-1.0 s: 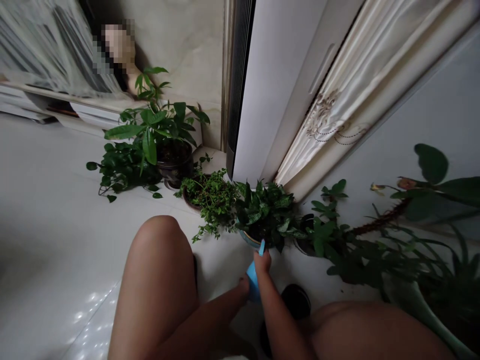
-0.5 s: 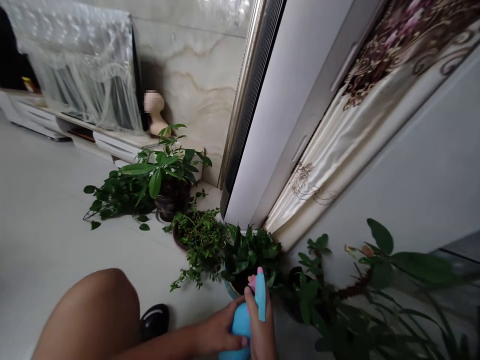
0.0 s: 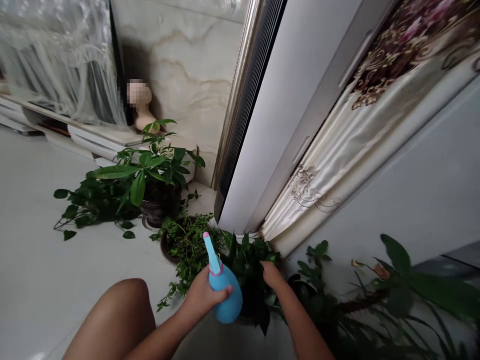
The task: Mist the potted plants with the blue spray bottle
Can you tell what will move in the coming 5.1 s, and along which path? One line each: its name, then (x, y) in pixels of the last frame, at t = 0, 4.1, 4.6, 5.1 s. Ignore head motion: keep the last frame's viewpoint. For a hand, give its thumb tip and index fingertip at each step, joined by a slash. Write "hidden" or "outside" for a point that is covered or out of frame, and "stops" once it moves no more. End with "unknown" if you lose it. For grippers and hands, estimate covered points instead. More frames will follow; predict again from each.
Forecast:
blue spray bottle: (224, 290) (228, 315) (222, 313) hidden
left hand: (228, 287)/(222, 273) (230, 289)/(222, 283) (225, 290)/(215, 284) unknown
right hand: (265, 268)/(258, 259) (235, 313)/(238, 298) unknown

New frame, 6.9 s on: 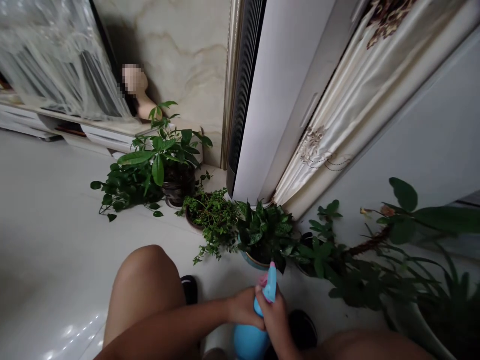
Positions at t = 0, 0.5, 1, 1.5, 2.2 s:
blue spray bottle: (253, 325) (260, 315) (258, 319) (262, 316) (261, 296)
left hand: (271, 332)/(277, 314) (277, 320)/(284, 299) (272, 324)/(276, 304) (273, 324)/(270, 305) (263, 291)/(267, 279)
right hand: (259, 284)/(260, 277) (266, 280)/(269, 272) (261, 281)/(262, 269) (256, 286)/(256, 269) (273, 271)/(282, 259)

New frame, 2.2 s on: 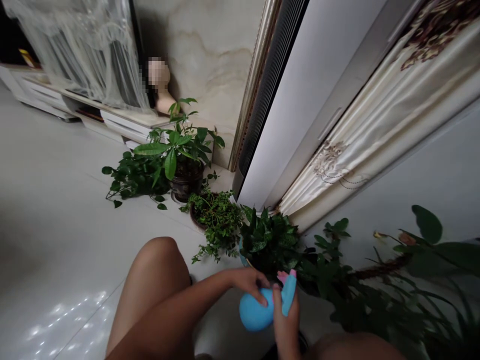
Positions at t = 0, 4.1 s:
left hand: (263, 303)/(268, 291) (229, 250)/(230, 237)
right hand: (277, 284)/(285, 272) (253, 272)/(249, 269)

